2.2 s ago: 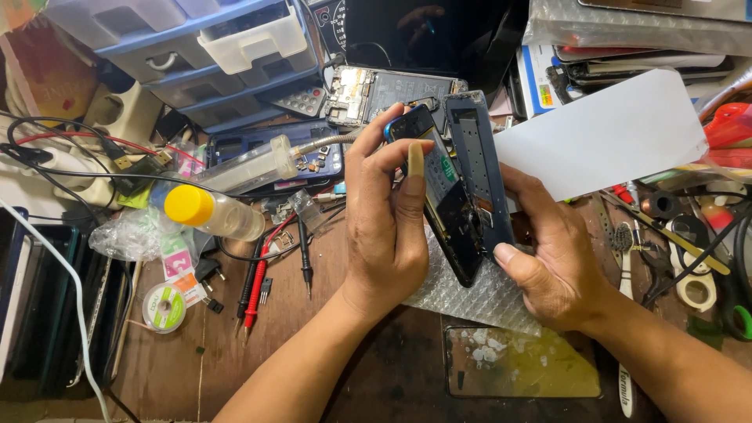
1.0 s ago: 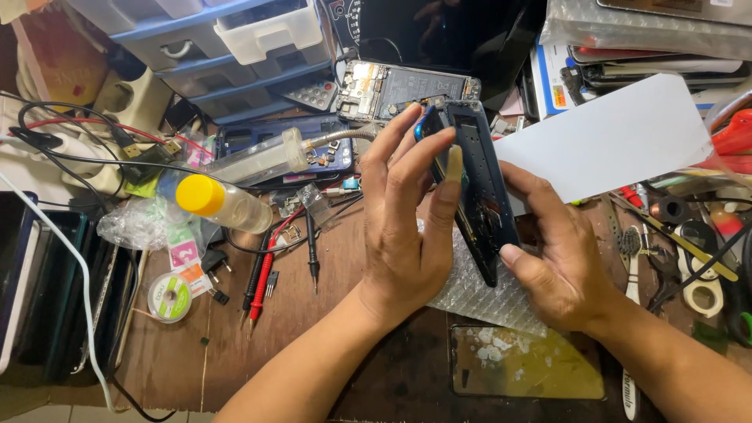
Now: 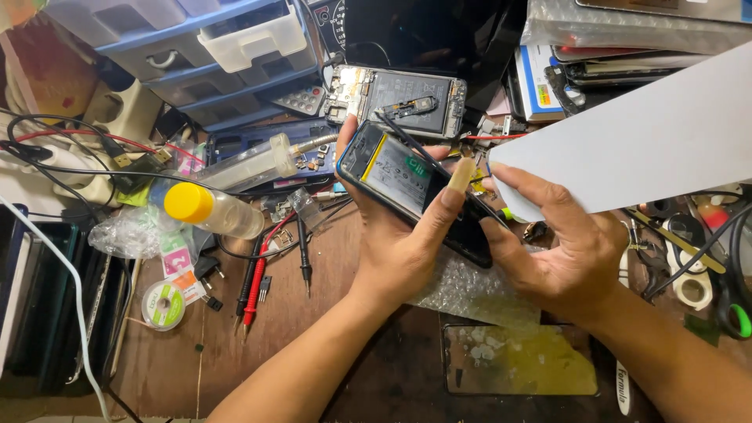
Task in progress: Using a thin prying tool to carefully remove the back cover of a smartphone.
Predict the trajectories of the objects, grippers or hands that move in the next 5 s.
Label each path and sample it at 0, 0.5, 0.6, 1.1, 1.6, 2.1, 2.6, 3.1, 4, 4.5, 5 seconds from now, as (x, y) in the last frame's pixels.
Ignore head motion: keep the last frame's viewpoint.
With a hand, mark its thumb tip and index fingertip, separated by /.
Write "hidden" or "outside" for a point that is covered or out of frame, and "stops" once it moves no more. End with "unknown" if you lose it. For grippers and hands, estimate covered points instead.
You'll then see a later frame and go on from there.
dark blue smartphone: (418, 193) (411, 194) (412, 197) (439, 204) (422, 198) (421, 200) (409, 206) (403, 205) (410, 206) (409, 207) (420, 209)
thin white plastic prying sheet: (635, 135) (651, 163) (663, 193) (665, 222) (529, 374) (515, 361) (497, 357) (490, 355) (500, 359) (509, 360) (528, 361)
left hand: (454, 187)/(356, 120) (417, 181)/(349, 126) (418, 179)/(352, 128) (402, 167)/(478, 178) (363, 169)/(455, 162) (362, 187)/(454, 164) (354, 212)/(436, 167) (341, 218)/(429, 163) (348, 217)/(438, 168) (364, 208)/(388, 162) (368, 189)/(433, 156)
right hand: (489, 225)/(509, 169) (539, 200)/(551, 181) (550, 202)/(560, 184) (586, 209)/(594, 179) (543, 332)/(522, 308) (517, 281)/(508, 278) (511, 272)/(506, 268) (513, 273)/(511, 271) (503, 273)/(501, 277) (502, 267)/(503, 270) (508, 297)/(504, 291)

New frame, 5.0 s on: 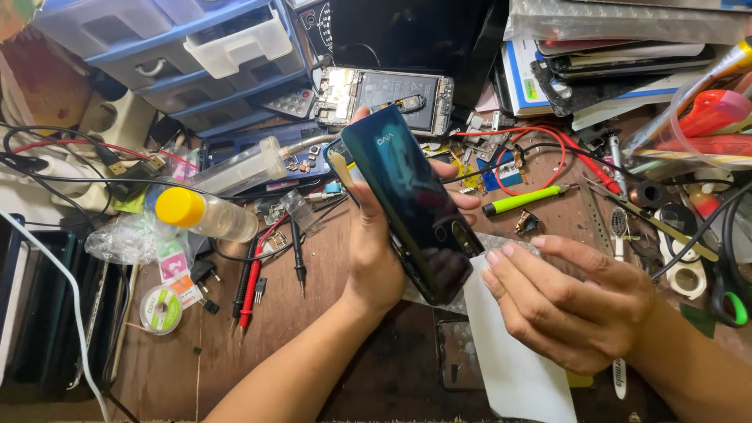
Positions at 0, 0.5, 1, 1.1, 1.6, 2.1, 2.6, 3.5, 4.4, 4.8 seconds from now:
dark blue smartphone: (408, 204) (410, 209) (411, 199) (411, 197) (413, 201) (414, 204) (411, 207) (407, 204) (412, 201) (429, 203)
thin white plastic prying sheet: (517, 350) (579, 350) (622, 327) (606, 333) (585, 338) (580, 341) (584, 340) (526, 352) (594, 211) (619, 251)
left hand: (354, 186)/(420, 153) (393, 191)/(449, 177) (433, 168)/(343, 135) (428, 167)/(346, 142) (420, 162)/(353, 141) (419, 164)/(363, 132) (406, 180)/(400, 151) (399, 179)/(377, 114) (374, 171)/(413, 150) (420, 176)/(351, 131)
right hand: (495, 288)/(493, 283) (512, 273)/(491, 265) (552, 268)/(517, 236) (548, 255)/(515, 236) (546, 261)/(520, 244) (540, 252)/(519, 246) (534, 263)/(503, 253) (500, 269)/(480, 264) (489, 267)/(474, 237) (496, 259)/(488, 249)

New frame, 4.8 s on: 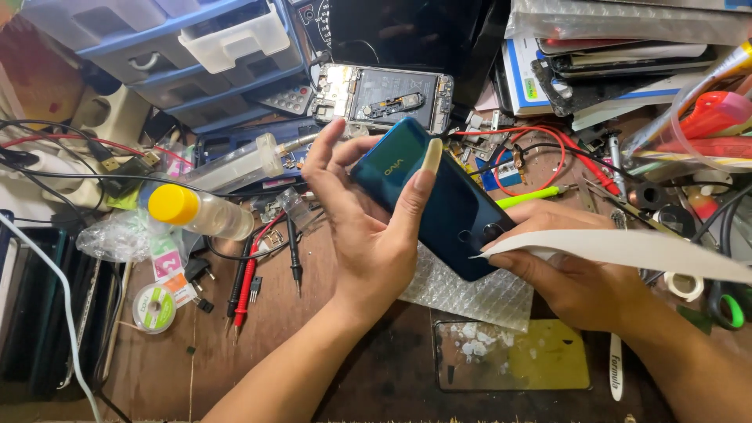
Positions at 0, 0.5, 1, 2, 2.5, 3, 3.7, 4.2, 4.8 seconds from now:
dark blue smartphone: (432, 200) (425, 207) (421, 206) (428, 220) (439, 226) (436, 227) (433, 227) (407, 220) (425, 218)
thin white plastic prying sheet: (623, 249) (546, 345) (530, 346) (627, 242) (629, 207) stops
left hand: (424, 173)/(354, 126) (448, 190)/(380, 147) (446, 184)/(373, 160) (427, 167)/(381, 184) (440, 175)/(405, 183) (441, 173)/(409, 177) (415, 170)/(390, 181) (386, 164)/(364, 171) (416, 168)/(383, 176)
right hand: (499, 257)/(490, 247) (483, 283)/(462, 259) (486, 292)/(459, 265) (499, 240)/(505, 227) (497, 240)/(509, 215) (489, 243)/(487, 225) (527, 262)/(517, 246) (515, 255)/(538, 257) (510, 249)/(523, 220)

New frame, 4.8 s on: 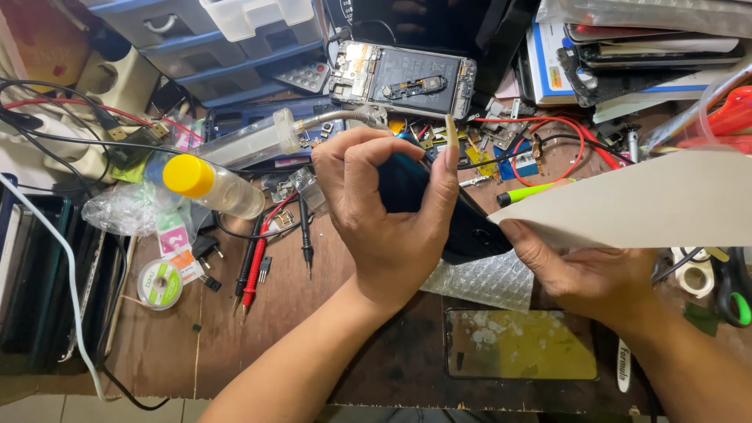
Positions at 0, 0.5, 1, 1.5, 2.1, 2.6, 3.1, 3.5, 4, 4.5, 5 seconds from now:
dark blue smartphone: (441, 204) (447, 207) (451, 206) (452, 203) (453, 206) (456, 206) (439, 199) (431, 198) (502, 187) (511, 221) (454, 169)
thin white plastic prying sheet: (640, 202) (638, 220) (635, 255) (639, 246) (639, 258) (593, 296) (618, 254) (612, 235) (693, 171) (681, 152) (683, 103)
left hand: (447, 148)/(412, 155) (452, 153)/(418, 159) (470, 158)/(432, 161) (466, 152)/(430, 157) (474, 155)/(437, 160) (476, 161)/(444, 164) (446, 146)/(413, 153) (426, 133)/(401, 141) (470, 164)/(427, 131) (503, 273)/(514, 170) (463, 206)/(474, 138)
right hand: (520, 242)/(535, 213) (535, 247)/(527, 225) (511, 232)/(514, 222) (513, 236)/(517, 218) (507, 228)/(509, 217) (513, 241)/(520, 222) (513, 234)/(513, 226) (496, 265)/(486, 246) (574, 195)/(611, 176) (549, 204)/(568, 190) (585, 198)/(601, 175)

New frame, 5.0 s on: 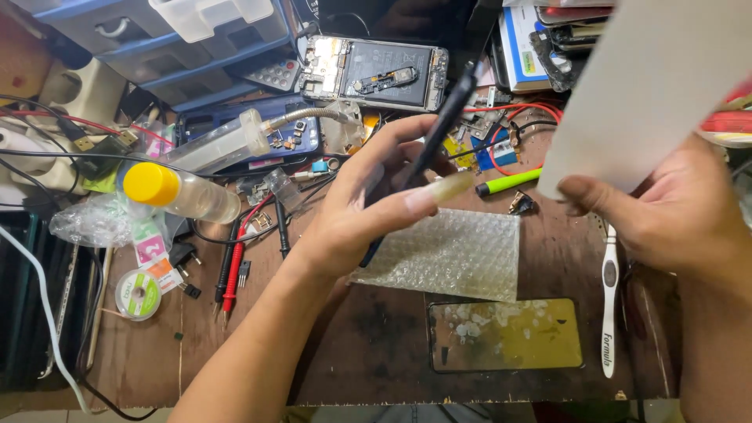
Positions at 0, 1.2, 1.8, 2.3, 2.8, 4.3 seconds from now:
dark blue smartphone: (419, 162) (424, 180) (450, 161) (452, 167) (468, 207) (450, 214)
thin white plastic prying sheet: (646, 82) (476, 139) stops
left hand: (428, 200)/(441, 130) (468, 199)/(413, 149) (480, 211)/(425, 145) (486, 215)/(427, 136) (452, 254)/(464, 157) (464, 224)/(463, 165)
right hand: (561, 185)/(577, 160) (479, 272)/(478, 216) (509, 255)/(499, 208) (506, 275)/(502, 187) (561, 210)/(539, 136) (527, 222)/(513, 175)

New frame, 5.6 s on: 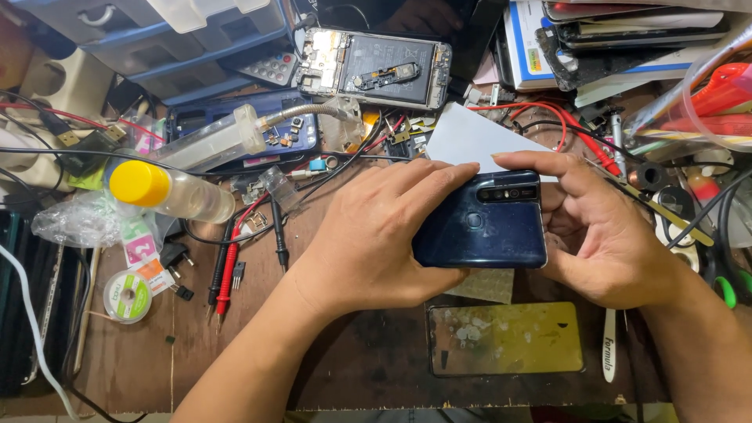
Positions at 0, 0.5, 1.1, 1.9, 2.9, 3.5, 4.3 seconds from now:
dark blue smartphone: (458, 221) (461, 227) (462, 221) (453, 216) (486, 217) (491, 225) (442, 210)
left hand: (462, 262)/(475, 165) (461, 270)/(477, 171) (434, 252)/(464, 177) (420, 162)/(402, 154) (427, 214)/(427, 151) (385, 170)/(422, 149) (311, 142)/(443, 122)
right hand: (515, 249)/(503, 161) (512, 267)/(502, 176) (523, 254)/(502, 171) (524, 251)/(498, 171) (561, 174)/(546, 128) (564, 149)/(550, 111) (504, 154)/(522, 101)

